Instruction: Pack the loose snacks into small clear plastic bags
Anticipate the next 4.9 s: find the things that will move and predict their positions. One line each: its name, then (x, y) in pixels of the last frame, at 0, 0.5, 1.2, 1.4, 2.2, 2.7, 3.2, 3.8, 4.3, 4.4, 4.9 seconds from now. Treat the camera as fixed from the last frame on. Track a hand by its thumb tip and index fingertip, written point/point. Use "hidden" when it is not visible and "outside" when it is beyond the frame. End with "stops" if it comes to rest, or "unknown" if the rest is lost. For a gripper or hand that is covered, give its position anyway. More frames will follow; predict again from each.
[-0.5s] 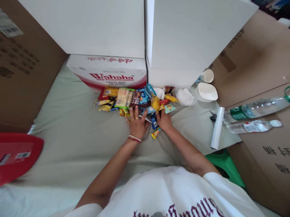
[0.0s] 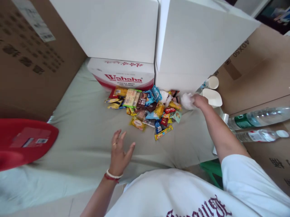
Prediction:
white bowl: (212, 98) (212, 98) (212, 98) (212, 98) (212, 98) (212, 98) (211, 95) (205, 87) (204, 90) stops
clear plastic bag: (189, 99) (184, 128) (167, 148) (162, 148) (146, 140) (144, 141) (129, 155) (131, 153) (138, 140) (142, 138) (142, 144)
left hand: (134, 141)/(128, 131) (145, 152)/(148, 156) (147, 157)/(146, 156) (148, 153)/(152, 158) (148, 145)/(147, 146) (141, 145)/(140, 148) (128, 155)/(126, 156) (127, 155)/(128, 157) (138, 148)/(135, 154) (141, 148)/(139, 155) (135, 149)/(132, 146)
right hand: (193, 98)/(193, 99) (182, 129)/(183, 131) (176, 146)/(177, 147) (165, 156)/(168, 159) (152, 138)/(156, 139) (186, 116)/(192, 109) (205, 103)/(211, 100) (200, 93)/(201, 94) (176, 124)/(175, 120) (160, 137)/(159, 132) (150, 141)/(152, 145)

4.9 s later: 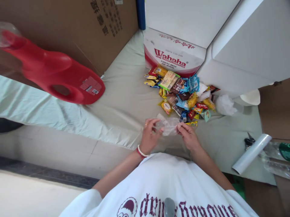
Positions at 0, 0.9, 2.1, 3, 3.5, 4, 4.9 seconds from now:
light blue Q snack packet: (183, 104) (183, 104) (183, 104) (183, 104) (183, 104) (198, 113) (154, 130)
clear plastic bag: (168, 125) (174, 137) (147, 137) (155, 128) (157, 126) (157, 126) (151, 129)
left hand: (162, 126)/(159, 123) (147, 120)/(142, 123) (135, 144)/(139, 144) (147, 126)/(148, 115) (146, 125)/(148, 116) (148, 132)/(149, 122) (130, 137)/(133, 140)
right hand: (178, 125)/(177, 130) (199, 122)/(196, 124) (161, 131)/(161, 129) (178, 135)/(178, 129) (187, 124)/(184, 122) (203, 116)/(204, 117) (170, 134)/(169, 136)

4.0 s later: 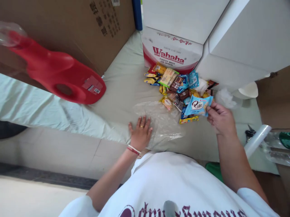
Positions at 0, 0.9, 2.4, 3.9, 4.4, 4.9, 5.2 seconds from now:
light blue Q snack packet: (198, 105) (156, 126) (157, 121) hidden (247, 88) (245, 91) (245, 91)
clear plastic bag: (159, 122) (153, 124) (156, 121) hidden (247, 88) (245, 91) (245, 91)
left hand: (151, 128)/(151, 119) (133, 134)/(136, 137) (152, 123)/(157, 118) (154, 131)/(153, 129) (154, 131)/(155, 130) (155, 132)/(156, 131) (160, 128)/(160, 127)
right hand: (204, 108)/(205, 109) (172, 129)/(172, 130) (161, 122)/(156, 119) unknown

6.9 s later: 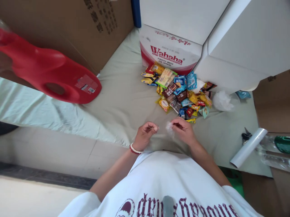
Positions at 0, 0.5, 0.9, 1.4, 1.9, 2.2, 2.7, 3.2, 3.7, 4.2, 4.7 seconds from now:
clear plastic bag: (170, 128) (167, 124) (172, 124) (171, 134) (158, 137) (155, 136) (164, 127) (166, 128) (156, 133) (155, 130) (154, 130)
left hand: (158, 128)/(156, 130) (169, 125)/(166, 127) (162, 126)/(157, 127) (159, 122)/(154, 124) (146, 120)/(144, 122) (146, 120)/(144, 122) (142, 110)/(141, 109) (174, 129)/(177, 130) (133, 145)/(139, 141) (137, 139)/(134, 142) (142, 148)/(136, 134)
right hand: (170, 126)/(169, 126) (175, 134)/(170, 134) (180, 124)/(179, 127) (191, 125)/(191, 128) (177, 134)/(174, 128) (162, 140)/(158, 132) (182, 153)/(177, 153) (181, 118)/(179, 113) (175, 124)/(171, 120) (167, 119)/(164, 116) (165, 112)/(168, 106)

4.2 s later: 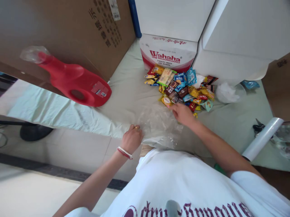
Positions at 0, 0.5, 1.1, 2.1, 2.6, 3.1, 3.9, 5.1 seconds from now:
yellow cake packet: (166, 101) (169, 101) (156, 127) (152, 124) (150, 125) (154, 123) (149, 120) hidden
clear plastic bag: (159, 125) (159, 126) (156, 128) (152, 124) (148, 126) (154, 122) (151, 120) hidden
left hand: (144, 134)/(142, 137) (149, 143)/(143, 130) (135, 145)/(139, 145) (153, 125)/(152, 125) (142, 121)/(139, 127) (152, 125)/(155, 124) (151, 124)/(147, 116) (156, 128)/(156, 125)
right hand: (170, 114)/(167, 112) (166, 107)/(169, 101) (170, 144)/(170, 145) (157, 123)/(155, 123) (157, 132)/(154, 131) (157, 129)/(154, 130) (156, 118)/(155, 119) unknown

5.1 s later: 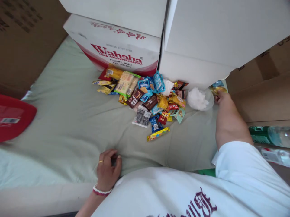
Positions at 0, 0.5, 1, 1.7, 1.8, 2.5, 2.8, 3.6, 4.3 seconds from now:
clear plastic bag: hidden hidden hidden (132, 151) (124, 153) (142, 146) (139, 154) (122, 152) (138, 148)
left hand: (119, 156)/(118, 152) (117, 158)/(118, 156) (116, 158)/(120, 158) (126, 156)/(131, 154) (119, 154)/(122, 152) (122, 152)/(123, 153) (135, 154)/(136, 153) (111, 155)/(114, 153) (111, 154)/(109, 157)

